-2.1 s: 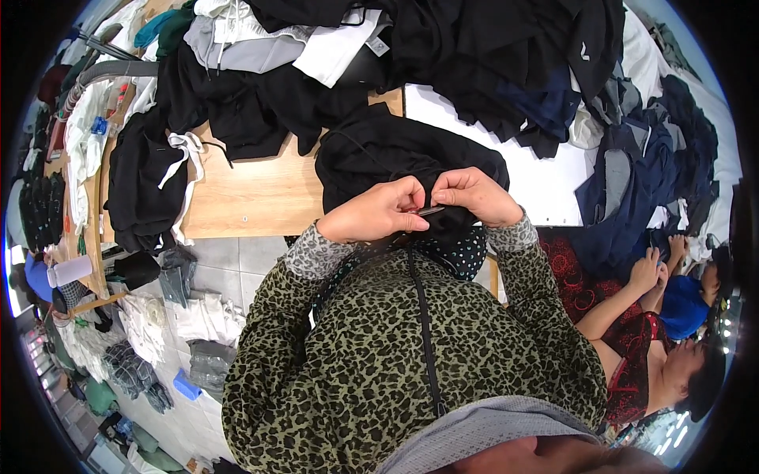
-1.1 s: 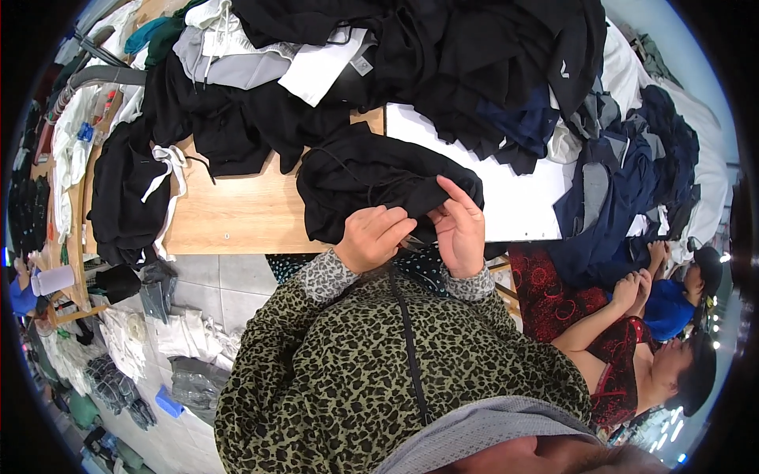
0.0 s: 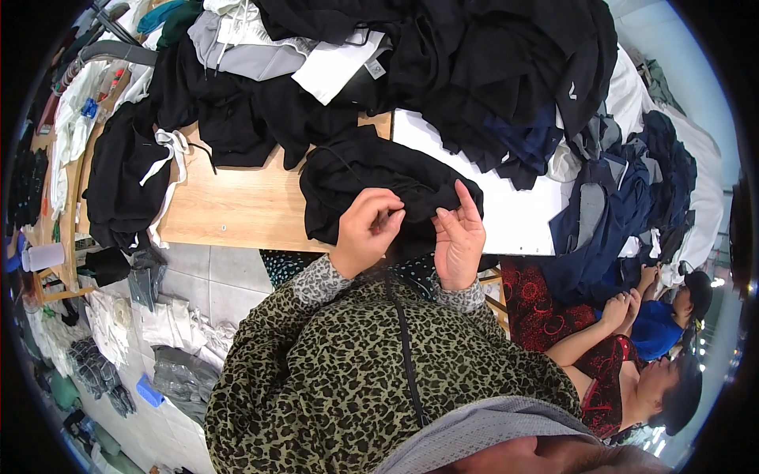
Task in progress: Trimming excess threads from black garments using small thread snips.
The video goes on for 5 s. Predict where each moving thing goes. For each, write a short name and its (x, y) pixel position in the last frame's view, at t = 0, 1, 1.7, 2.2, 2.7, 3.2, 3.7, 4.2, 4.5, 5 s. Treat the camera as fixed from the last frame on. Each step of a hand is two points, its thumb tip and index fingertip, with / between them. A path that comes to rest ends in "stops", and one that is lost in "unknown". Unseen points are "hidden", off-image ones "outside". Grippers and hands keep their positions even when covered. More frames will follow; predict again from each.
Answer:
small red and metal thread snips: (382, 219) (396, 212) (410, 246) (412, 246) (413, 244) (414, 238) (407, 229) (347, 205) (405, 206) hidden
left hand: (400, 214)/(397, 206) (422, 221)/(421, 199) (423, 224)/(427, 233) (426, 223)/(427, 234) (426, 223)/(428, 231) (426, 221)/(427, 228) (415, 217)/(417, 227) (350, 173)/(356, 178) (424, 213)/(422, 199) (402, 206)/(399, 208)

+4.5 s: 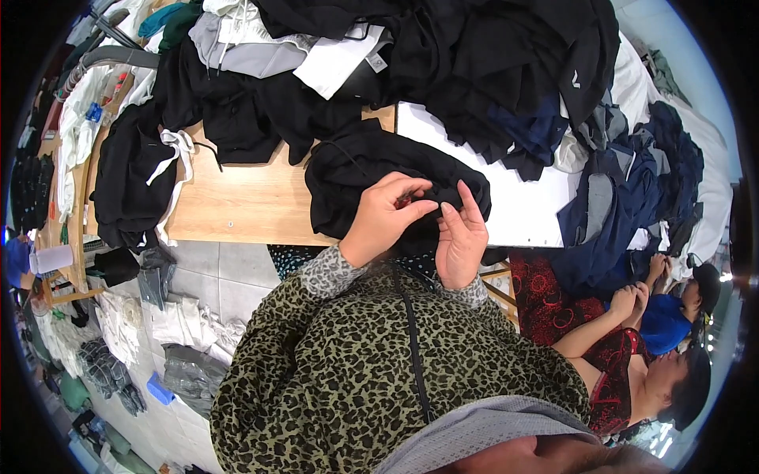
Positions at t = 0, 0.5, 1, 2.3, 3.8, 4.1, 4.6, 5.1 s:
black garment with drawstring: (396, 166) (402, 172) (402, 175) (400, 179) (408, 195) (409, 201) (410, 201) (407, 188)
small red and metal thread snips: (409, 197) hidden hidden hidden hidden (379, 203) (376, 198) (400, 193)
left hand: (429, 203)/(426, 189) (407, 197)/(404, 200) (399, 203)/(396, 207) (421, 226)/(415, 224) (402, 186)/(396, 186) (410, 188)/(404, 195) (407, 184)/(401, 193) (410, 210)/(412, 176)
right hand: (447, 206)/(459, 181) (453, 205)/(462, 182) (466, 200)/(475, 178) (469, 215)/(470, 184) (460, 193)/(470, 167) (460, 195)/(465, 168) (447, 216)/(448, 210) (465, 191)/(457, 197)

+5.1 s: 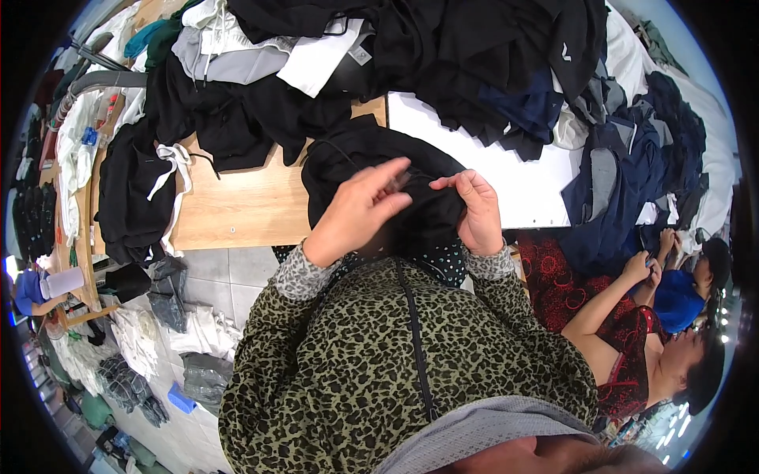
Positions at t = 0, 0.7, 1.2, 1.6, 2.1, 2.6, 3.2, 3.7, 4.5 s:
black garment with drawstring: (401, 178) (387, 168) (386, 169) (386, 168) (386, 168) (385, 170) (392, 169) (389, 177) (389, 177)
small red and metal thread snips: (394, 184) (421, 213) (421, 215) (422, 215) (422, 216) (422, 216) (411, 233) (401, 246) (401, 243)
left hand: (405, 200)/(404, 166) (427, 227)/(418, 201) (427, 231)/(417, 207) (428, 233)/(417, 208) (427, 234)/(417, 207) (428, 233)/(418, 208) (407, 209)/(406, 197) (398, 229)/(415, 216) (398, 226)/(411, 213)
right hand: (461, 175)/(453, 182) (438, 189)/(434, 195) (437, 191)/(432, 199) (436, 193)/(433, 201) (435, 194)/(434, 203) (435, 194)/(433, 202) (457, 216)/(449, 186) (470, 197)/(474, 170) (452, 205)/(456, 177)

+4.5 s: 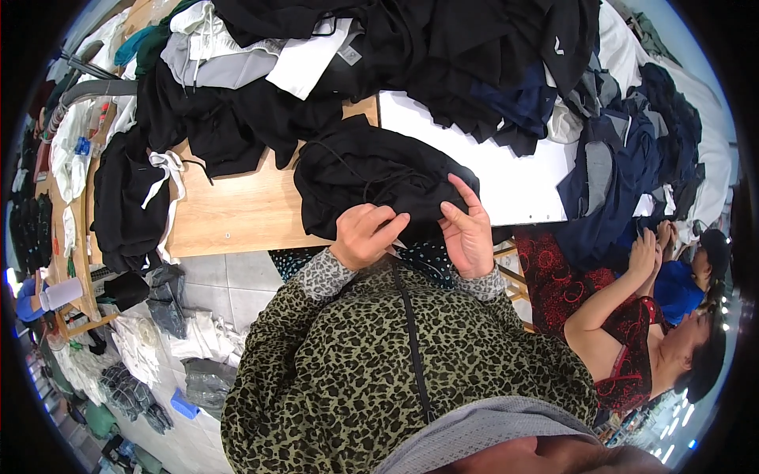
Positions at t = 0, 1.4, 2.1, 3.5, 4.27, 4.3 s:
black garment with drawstring: (382, 178) (383, 182) (385, 171) (418, 224) stops
small red and metal thread snips: (396, 244) (313, 238) hidden hidden hidden hidden
left hand: (393, 227)/(405, 214) (317, 233)/(312, 242) (405, 209)/(409, 197) (426, 182)/(423, 175) (423, 176)/(424, 167) (423, 176)/(424, 166)
right hand: (447, 205)/(450, 175) (457, 209)/(474, 172) (451, 226)/(461, 196) (435, 200)/(436, 186) (442, 186)/(444, 175) (444, 184)/(445, 174)

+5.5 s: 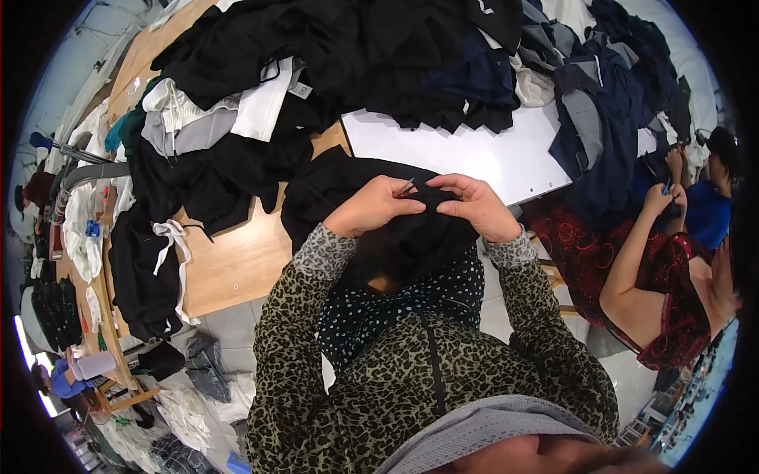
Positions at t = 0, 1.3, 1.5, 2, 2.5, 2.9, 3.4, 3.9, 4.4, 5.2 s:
black garment with drawstring: (385, 231) (388, 240) (377, 188) (389, 224) (383, 224) (374, 134) (367, 181) (370, 182) (368, 181) (372, 175)
small red and metal thread snips: (404, 188) (402, 203) (414, 207) (371, 197) (362, 197) (332, 184) (389, 278) (391, 275) (387, 262) (400, 211)
left hand: (424, 209)/(418, 208) (415, 215)/(413, 207) (411, 211)/(405, 209) (385, 208)/(385, 200) (389, 209)/(387, 208) (307, 151)/(323, 129) (382, 265)/(387, 250) (386, 263)/(391, 247) (402, 254)/(395, 239) (423, 209)/(425, 210)
right hand: (441, 201)/(428, 185) (427, 216)/(420, 184) (426, 212)/(420, 183) (441, 203)/(432, 185) (444, 208)/(433, 188) (468, 68)/(456, 51) (434, 217)/(438, 188) (435, 221)/(447, 185) (434, 219)/(444, 183) (444, 226)/(451, 193)

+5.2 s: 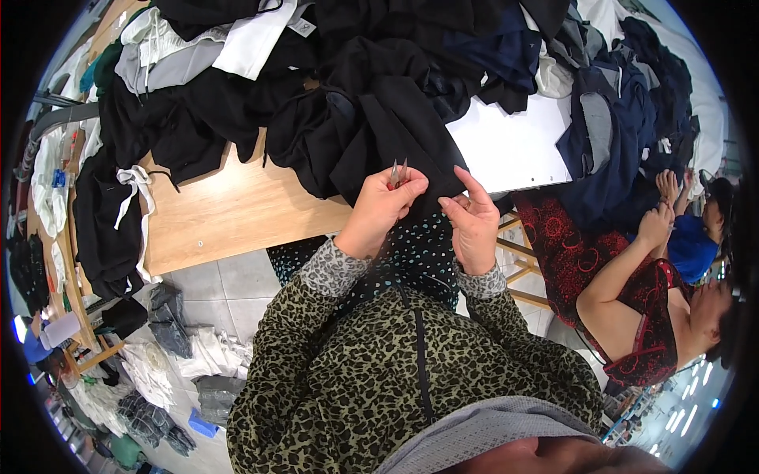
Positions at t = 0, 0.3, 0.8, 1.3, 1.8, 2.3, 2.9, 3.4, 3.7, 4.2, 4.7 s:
black garment with drawstring: (370, 133) (370, 132) (370, 133) (363, 127) (364, 128) (356, 118) (356, 123) (361, 123) stops
small red and metal thread snips: (397, 178) (409, 197) (426, 224) (382, 165) (377, 160) (383, 162) (376, 181) (371, 172) (378, 176) (414, 197) (394, 187)
left hand: (423, 180)/(424, 181) (429, 195)/(426, 194) (433, 217)/(428, 190) (405, 170)/(405, 178) (402, 168)/(399, 177) (383, 194)/(395, 174) (404, 183)/(398, 165) (405, 178)/(397, 168) (409, 180)/(401, 170) (422, 190)/(420, 181) (419, 183)/(418, 184)
right hand: (442, 202)/(455, 168) (443, 201)/(459, 164) (443, 204)/(453, 170) (456, 172)/(442, 177) (455, 170)/(442, 176) (419, 218)/(410, 170) (416, 180)/(420, 143) (453, 174)/(454, 147) (446, 180)/(457, 147) (439, 189)/(452, 154) (440, 187)/(454, 151)

